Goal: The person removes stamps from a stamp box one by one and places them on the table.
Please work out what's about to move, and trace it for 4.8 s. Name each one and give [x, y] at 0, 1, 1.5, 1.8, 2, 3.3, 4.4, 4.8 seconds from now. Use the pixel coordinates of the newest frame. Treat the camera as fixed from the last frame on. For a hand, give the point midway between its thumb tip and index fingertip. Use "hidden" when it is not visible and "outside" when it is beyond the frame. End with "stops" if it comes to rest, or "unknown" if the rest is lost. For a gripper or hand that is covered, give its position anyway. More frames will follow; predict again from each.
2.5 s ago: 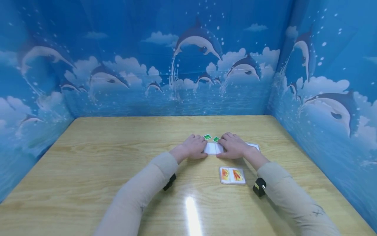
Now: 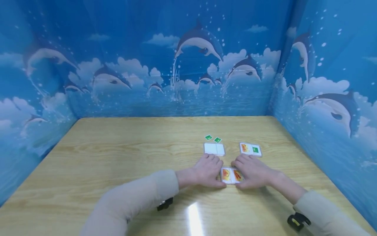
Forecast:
clear plastic box lid: [233, 175] [233, 173] [236, 171] [245, 167] [251, 169] [263, 174] [264, 180] [264, 180]
right hand: [233, 174] [233, 176] [240, 171] [247, 169] [252, 169] [256, 174] [247, 146] [240, 150]

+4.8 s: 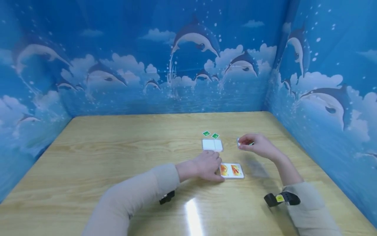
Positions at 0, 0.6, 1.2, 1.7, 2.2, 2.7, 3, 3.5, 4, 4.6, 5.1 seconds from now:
orange and red stamp: [235, 170] [235, 170] [235, 170] [236, 172] [236, 170] [236, 168] [236, 168] [239, 166] [236, 156] [233, 154] [231, 155]
right hand: [238, 145] [236, 159] [234, 165] [234, 167] [235, 167] [236, 166] [236, 165] [241, 162] [240, 154] [236, 152] [234, 153]

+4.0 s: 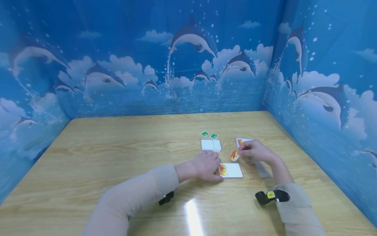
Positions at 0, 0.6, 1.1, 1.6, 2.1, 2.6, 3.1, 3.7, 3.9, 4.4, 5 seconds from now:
right hand: [239, 153] [235, 152] [232, 152] [233, 154] [233, 153] [235, 151] [225, 162] [224, 168] stops

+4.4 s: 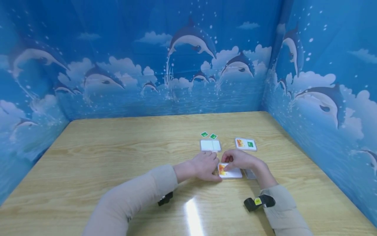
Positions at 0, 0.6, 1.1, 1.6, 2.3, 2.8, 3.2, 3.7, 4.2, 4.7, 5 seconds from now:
yellow and orange stamp: [222, 169] [222, 169] [222, 169] [223, 167] [225, 162] [225, 153] [221, 154] [220, 155] [217, 157] stops
left hand: [217, 174] [217, 173] [217, 173] [217, 173] [218, 173] [217, 173] [217, 172] [218, 172] [218, 172] [221, 169] [227, 166]
right hand: [223, 167] [223, 167] [223, 170] [223, 167] [229, 159] [228, 151] [223, 152] [221, 155] [224, 152] [232, 149] [239, 149]

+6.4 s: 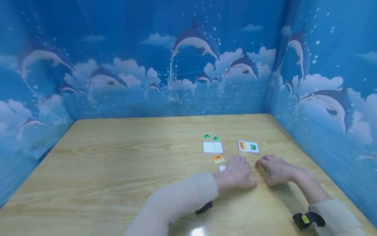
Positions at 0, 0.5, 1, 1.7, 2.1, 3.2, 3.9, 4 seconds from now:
clear plastic box lid: [260, 173] [259, 172] [253, 168] [242, 168] [235, 169] [231, 173] stops
left hand: [251, 178] [251, 176] [243, 172] [233, 171] [228, 171] [222, 176] stops
right hand: [261, 174] [261, 173] [255, 169] [247, 168] [242, 168] [237, 174] stops

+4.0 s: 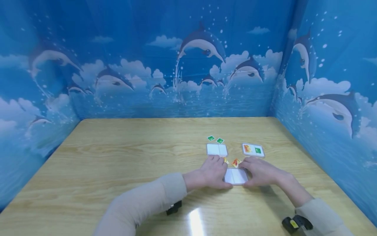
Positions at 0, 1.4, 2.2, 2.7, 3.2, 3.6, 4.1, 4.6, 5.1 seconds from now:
left hand: [227, 178] [227, 179] [227, 179] [227, 178] [230, 165] [233, 149] [246, 147] [253, 148] [249, 151]
right hand: [241, 177] [240, 178] [240, 178] [239, 178] [245, 167] [253, 153] [255, 148] stops

